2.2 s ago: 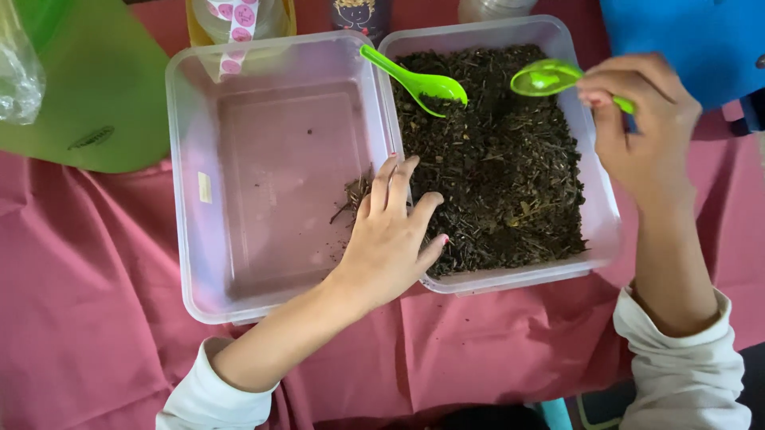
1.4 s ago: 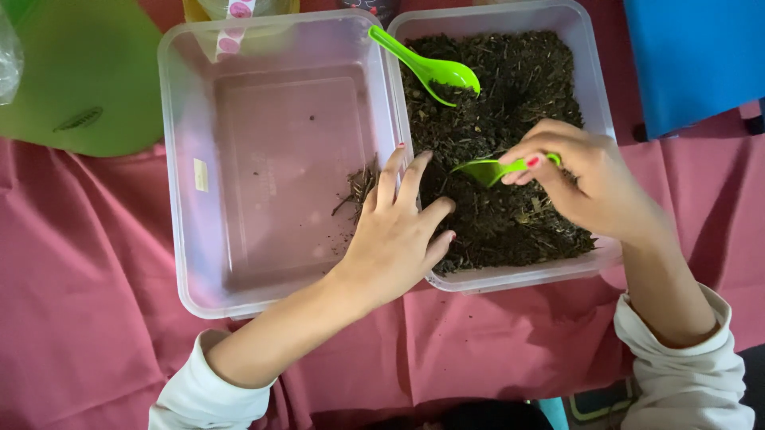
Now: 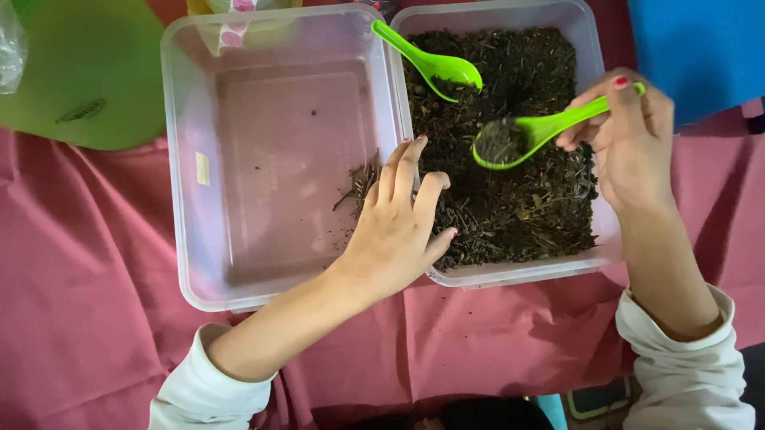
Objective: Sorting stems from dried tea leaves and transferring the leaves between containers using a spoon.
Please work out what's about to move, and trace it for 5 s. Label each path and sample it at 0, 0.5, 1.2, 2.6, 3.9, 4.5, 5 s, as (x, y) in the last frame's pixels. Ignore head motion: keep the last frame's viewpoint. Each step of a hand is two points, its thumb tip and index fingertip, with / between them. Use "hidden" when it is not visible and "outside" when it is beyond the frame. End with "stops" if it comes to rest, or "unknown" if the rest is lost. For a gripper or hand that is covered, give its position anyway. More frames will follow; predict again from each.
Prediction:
green plastic spoon: (547, 127) (532, 148) (577, 128) (575, 129) (576, 153) (560, 157) (551, 167)
spoonful of dried tea leaves: hidden hidden hidden (541, 152) (526, 158) (517, 167) (509, 181)
left hand: (454, 233)/(444, 189) (454, 233)/(445, 188) (455, 231)/(443, 188) (455, 233)/(445, 192) (430, 185)/(436, 166) (448, 200)/(456, 185) (453, 201)/(458, 189)
right hand: (612, 77)/(582, 105) (574, 102)/(549, 129) (591, 169)/(591, 156) (636, 63)/(605, 96) (667, 114)/(625, 138) (633, 112)/(596, 138) (613, 117)/(582, 151)

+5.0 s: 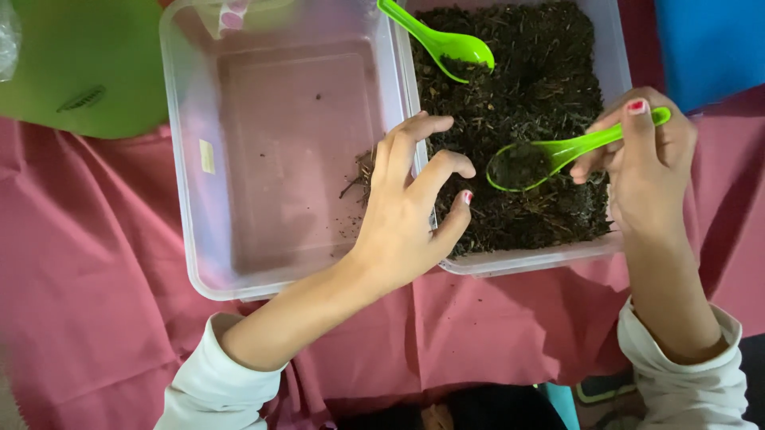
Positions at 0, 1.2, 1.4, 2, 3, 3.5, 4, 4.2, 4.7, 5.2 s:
green plastic spoon: (564, 150) (560, 155) (552, 152) (433, 193) (429, 199) (433, 193) (457, 178) (456, 180) (445, 205) (442, 204)
spoonful of dried tea leaves: (520, 166) (512, 169) (494, 162) (389, 223) (395, 232) (390, 221) (411, 201) (407, 203) (403, 242) (415, 242)
left hand: (461, 187)/(467, 174) (443, 190)/(464, 173) (445, 176)/(454, 156) (396, 168)/(399, 177) (378, 197)/(356, 224) (353, 201)/(330, 217) (351, 171)/(330, 174) (356, 148)/(357, 133) (386, 199)/(385, 204) (419, 235)/(403, 249)
right hand: (632, 96)/(598, 133) (636, 106)/(598, 138) (641, 108)/(595, 136) (488, 137)/(458, 173) (478, 146)/(450, 179) (492, 140)/(461, 169) (532, 128)/(491, 160) (530, 131)/(488, 160) (498, 140)/(467, 179) (488, 143)/(455, 184)

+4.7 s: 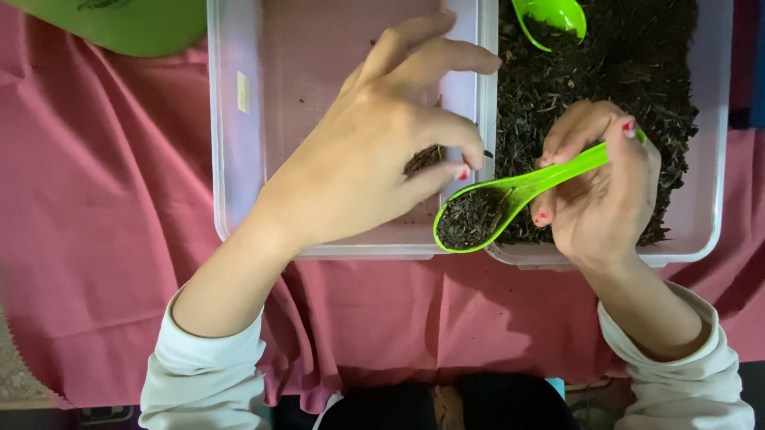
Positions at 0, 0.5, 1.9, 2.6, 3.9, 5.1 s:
green plastic spoon: (528, 186) (526, 184) (498, 211) (498, 210) (499, 201) (504, 189)
spoonful of dried tea leaves: (470, 220) (485, 222) (448, 261) (445, 266) (450, 258) (454, 225)
left hand: (466, 169)/(468, 175) (492, 215)/(474, 228) (474, 223)/(453, 205) (483, 208)/(469, 209) (480, 181)/(468, 188) (445, 193)/(456, 209)
right hand: (622, 119)/(560, 160) (607, 121)/(543, 163) (549, 146)/(508, 191) (547, 146)/(505, 191) (559, 137)/(513, 179) (593, 124)/(537, 162)

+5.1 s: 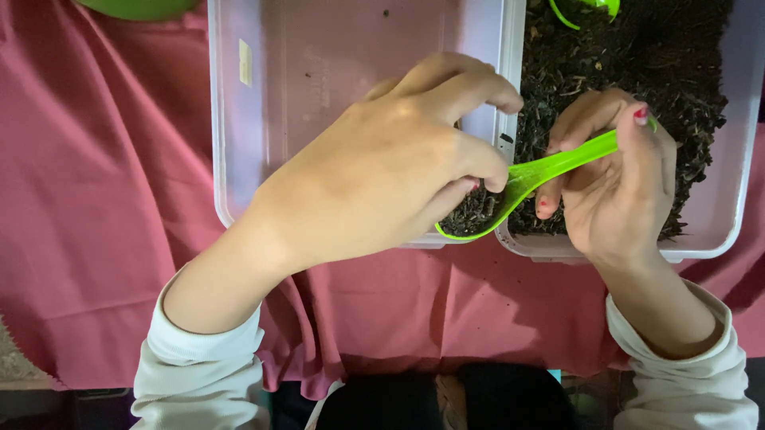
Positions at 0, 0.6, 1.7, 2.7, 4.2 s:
green plastic spoon: (530, 176) (521, 181) (515, 187) (511, 181) (530, 157)
spoonful of dried tea leaves: (472, 213) (461, 228) (465, 239) hidden (466, 169)
left hand: (469, 178)/(480, 196) (486, 182)/(467, 183) (469, 176)/(473, 174) (478, 159)/(482, 151) (493, 177)/(484, 173)
right hand: (637, 106)/(567, 147) (608, 112)/(546, 158) (592, 119)/(533, 164) (594, 121)/(534, 162) (643, 105)/(571, 132)

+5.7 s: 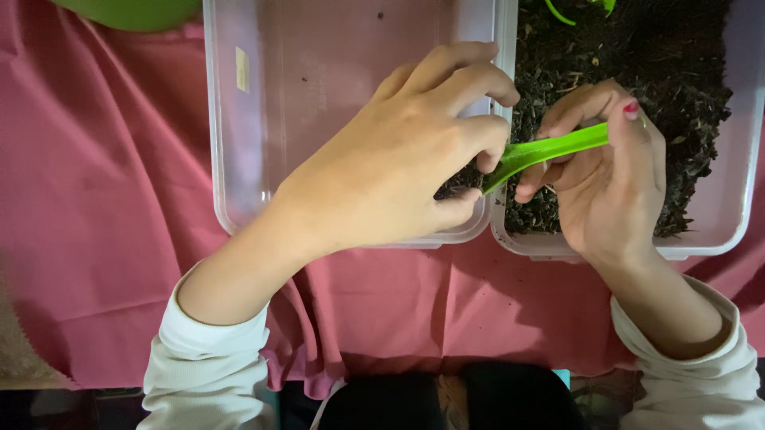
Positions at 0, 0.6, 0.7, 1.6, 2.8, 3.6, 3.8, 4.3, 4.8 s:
green plastic spoon: (520, 156) (520, 157) (519, 158) (523, 155) (540, 144) (529, 141) (527, 143) stops
spoonful of dried tea leaves: (461, 180) (464, 173) (464, 176) hidden (498, 158) (467, 152) (471, 156) (472, 159) (461, 159)
left hand: (467, 181)/(466, 173) (482, 184)/(469, 175) (482, 185)/(469, 174) (472, 140)/(471, 147) (492, 147)/(511, 153) (489, 144)/(488, 154) (487, 142)/(484, 147) (481, 143)/(473, 146) (468, 156)/(468, 158)
right hand: (625, 102)/(557, 133) (619, 103)/(557, 137) (619, 104)/(556, 137) (622, 102)/(556, 134) (635, 94)/(561, 129) stops

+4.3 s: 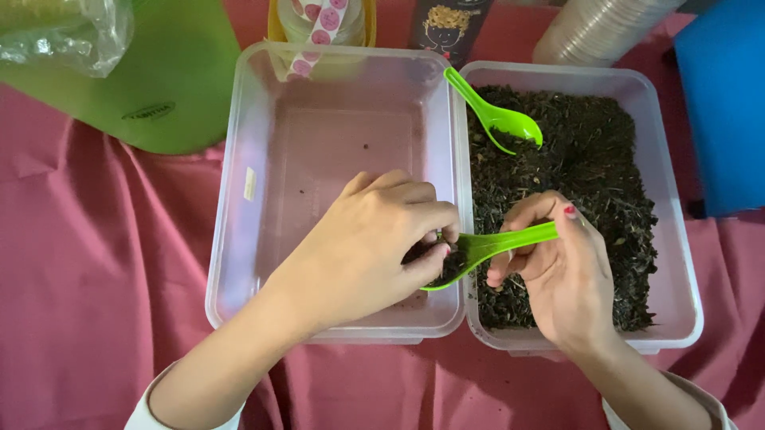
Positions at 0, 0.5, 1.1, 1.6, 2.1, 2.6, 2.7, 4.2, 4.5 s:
left hand: (444, 245)/(438, 248) (435, 256)/(435, 258) (451, 253)/(453, 261) (446, 262)/(440, 269) (458, 275)/(444, 275) (453, 256)/(449, 270) (454, 260)/(448, 273) (453, 251)/(441, 261) (428, 261)/(440, 263)

